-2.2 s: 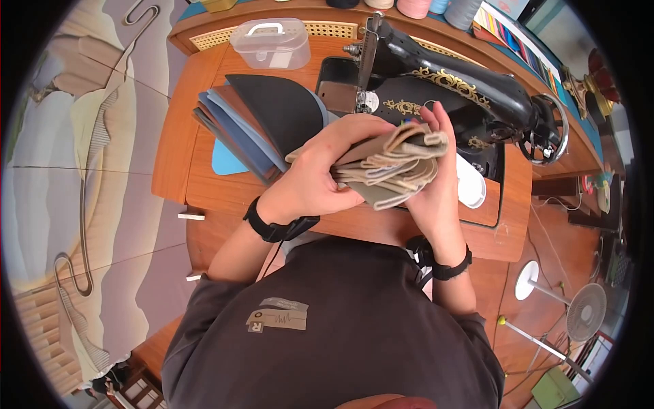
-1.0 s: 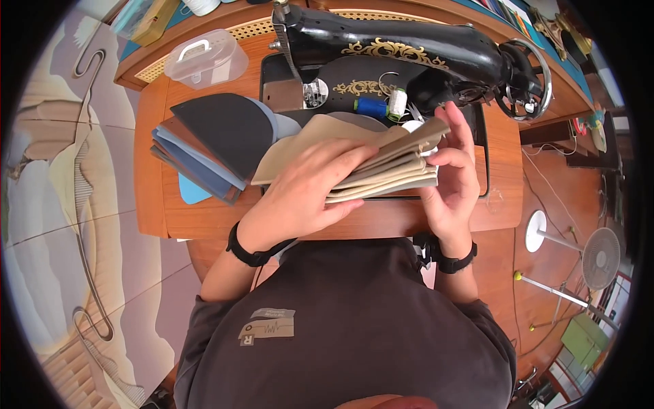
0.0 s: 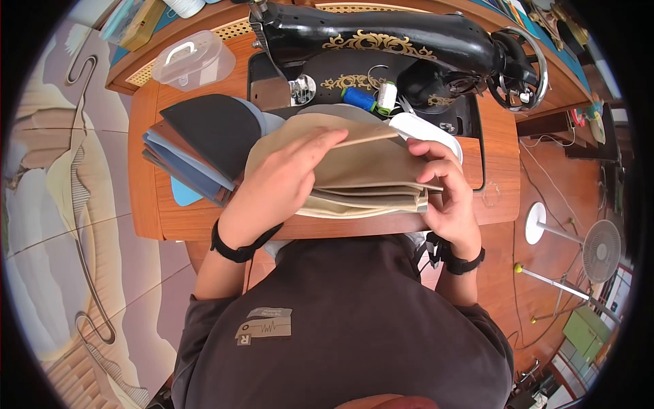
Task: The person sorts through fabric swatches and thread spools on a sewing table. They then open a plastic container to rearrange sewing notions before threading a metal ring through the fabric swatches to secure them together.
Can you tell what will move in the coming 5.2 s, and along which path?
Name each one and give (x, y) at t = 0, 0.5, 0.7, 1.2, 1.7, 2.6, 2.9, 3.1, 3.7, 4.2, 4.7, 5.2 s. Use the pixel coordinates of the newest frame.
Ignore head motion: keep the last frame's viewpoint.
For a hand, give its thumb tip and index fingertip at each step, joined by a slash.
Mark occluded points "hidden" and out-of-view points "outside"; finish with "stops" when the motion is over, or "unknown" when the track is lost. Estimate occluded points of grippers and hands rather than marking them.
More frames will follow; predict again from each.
stack of beige fabric swatches: (342, 166) (347, 161) (348, 161) (348, 162) (346, 162) (347, 157) (347, 155) (350, 151) (344, 152) (353, 157) (167, 169) (318, 158)
left hand: (300, 169)/(342, 134) (349, 176)/(380, 147) (361, 178)/(385, 154) (387, 174)/(403, 137) (362, 156)/(365, 134) (389, 174)/(407, 142) (379, 166)/(397, 130) (388, 178)/(409, 142) (387, 185)/(398, 146) (356, 167)/(353, 128) (147, 204)/(112, 149) (323, 159)/(332, 118)
right hand: (412, 196)/(418, 180) (431, 180)/(428, 161) (428, 171)/(426, 157) (420, 168)/(428, 159) (415, 195)/(416, 173) (417, 162)/(413, 154) (420, 172)/(418, 164) (426, 177)/(423, 166) (407, 177)/(409, 163) (412, 163)/(418, 145) (413, 192)/(417, 167) (417, 190)/(419, 168)

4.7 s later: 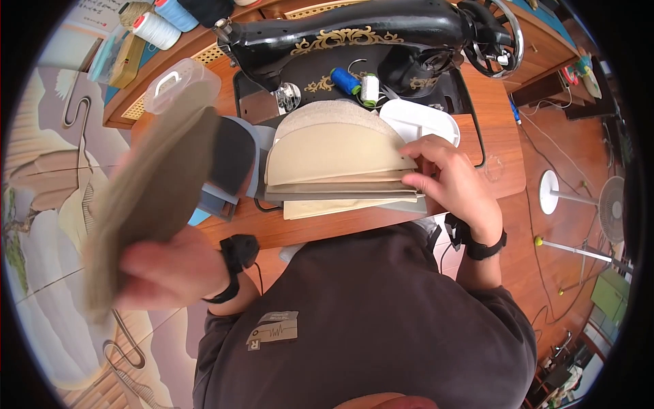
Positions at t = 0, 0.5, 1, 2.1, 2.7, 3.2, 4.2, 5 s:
stack of beige fabric swatches: (158, 189) (307, 160) (308, 153) (312, 156) (312, 156) (316, 159) (332, 153) (328, 154)
metal binder ring: (358, 67) (358, 67) (358, 67) (352, 69) (353, 76) (405, 87) (443, 135) (440, 131)
left hand: (145, 220)/(111, 179) (310, 160)/(310, 119) (339, 169)/(370, 126) (311, 164)/(273, 109) (313, 165)/(280, 110) (308, 166)/(297, 128) (323, 152)/(315, 122) (329, 151)/(318, 119)
right hand: (409, 178)/(408, 152) (412, 175)/(410, 153) (373, 192)/(358, 175) (374, 103)/(373, 102) (374, 92)/(378, 90) (443, 88)/(437, 88) (468, 126)/(465, 122) (405, 174)/(402, 161)

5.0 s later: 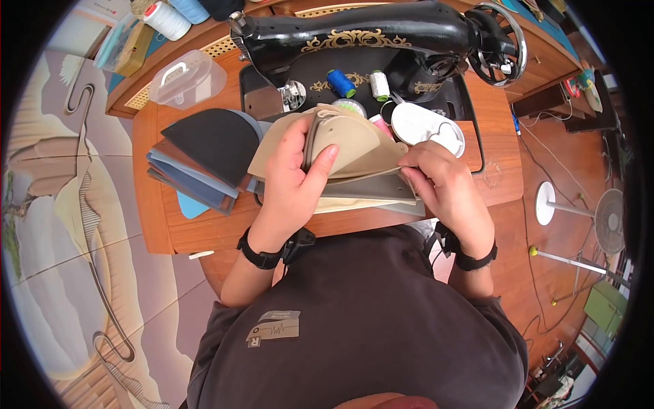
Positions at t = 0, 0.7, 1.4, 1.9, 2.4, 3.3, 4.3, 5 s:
stack of beige fabric swatches: (332, 151) (317, 148) (318, 149) (327, 152) (321, 156) (312, 152) stops
metal binder ring: (439, 135) (439, 135) (439, 135) (441, 142) (433, 151) (420, 173) (363, 171) (381, 170)
left hand: (333, 148)/(324, 116) (354, 168)/(346, 129) (352, 172)/(340, 140) (322, 193)/(349, 172) (325, 188)/(335, 177) (323, 182)/(338, 167) (354, 215)/(354, 155) (346, 203)/(352, 181)
right hand: (406, 175)/(404, 162) (373, 166)/(376, 157) (381, 165)/(385, 153) (451, 139)/(449, 127) (435, 148)/(431, 137) (423, 157)/(422, 153) (381, 166)/(392, 166) (396, 165)/(403, 163)

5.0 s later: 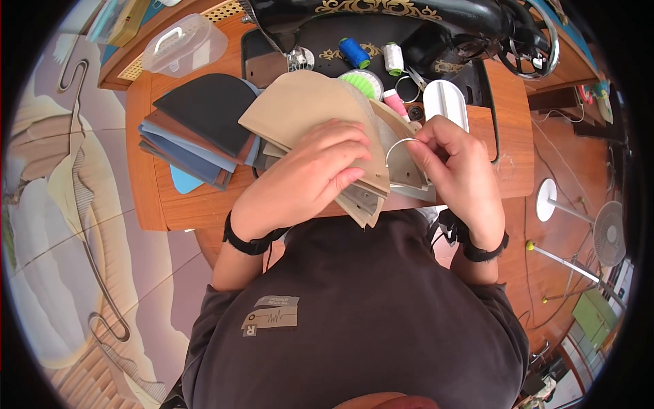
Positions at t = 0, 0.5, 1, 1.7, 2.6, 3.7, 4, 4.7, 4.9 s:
metal binder ring: (403, 152) (397, 152) (391, 165) (389, 166) (386, 169) stops
left hand: (355, 183)/(364, 160) (351, 157)/(354, 150) (345, 170)/(352, 169) (355, 164)/(355, 154) (348, 171)/(348, 171) (345, 166)/(339, 162) (351, 170)/(351, 171) (332, 187)/(339, 179) (333, 177)/(336, 174)
right hand: (413, 146)/(421, 145) (408, 149)/(416, 151) (402, 160)/(411, 158) (402, 163)/(409, 168) (397, 164)/(402, 168) stops

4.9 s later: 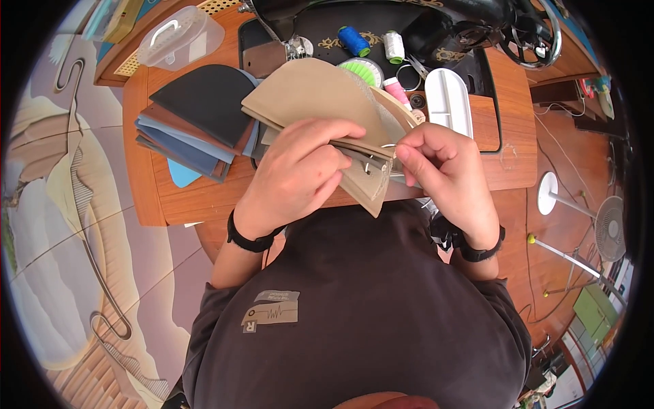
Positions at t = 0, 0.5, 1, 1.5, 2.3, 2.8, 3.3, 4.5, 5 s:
metal binder ring: (384, 158) (388, 152) (390, 153) (397, 145) (393, 144) (390, 159) stops
left hand: (334, 166)/(337, 163) (339, 164)/(341, 156) (342, 163)/(348, 154) (365, 153)/(357, 144) (363, 158)/(362, 143) (341, 159)/(354, 144) (348, 155)/(372, 142) (342, 167)/(347, 162) (345, 170)/(350, 158)
right hand: (398, 151)/(400, 157) (403, 147)/(405, 149) (401, 147)/(402, 147) (405, 135)/(404, 143) (408, 135)/(405, 148) (397, 160)/(397, 165) (401, 161)/(391, 147) (401, 147)/(399, 137) (402, 146)/(401, 138)

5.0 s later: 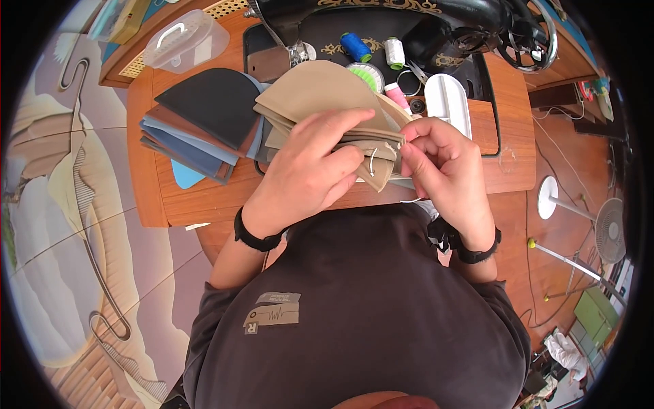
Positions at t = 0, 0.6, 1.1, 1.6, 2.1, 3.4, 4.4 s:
stack of beige fabric swatches: (329, 110) (330, 109) (330, 107) (357, 101) (354, 104) (353, 99) (351, 98)
metal binder ring: (387, 160) (389, 153) (390, 142) (411, 101) (423, 95) (414, 102) (403, 127)
left hand: (347, 172)/(351, 160) (350, 165)/(349, 154) (361, 135)/(345, 138) (362, 172)/(360, 160) (366, 161)/(367, 154) (347, 134)/(355, 124) (369, 133)/(365, 121)
right hand: (402, 149)/(401, 141) (404, 141)/(403, 134) (395, 148)/(397, 130) (424, 98)/(419, 84) (426, 101)/(428, 108) (419, 110)/(422, 106) (408, 133)/(413, 123)

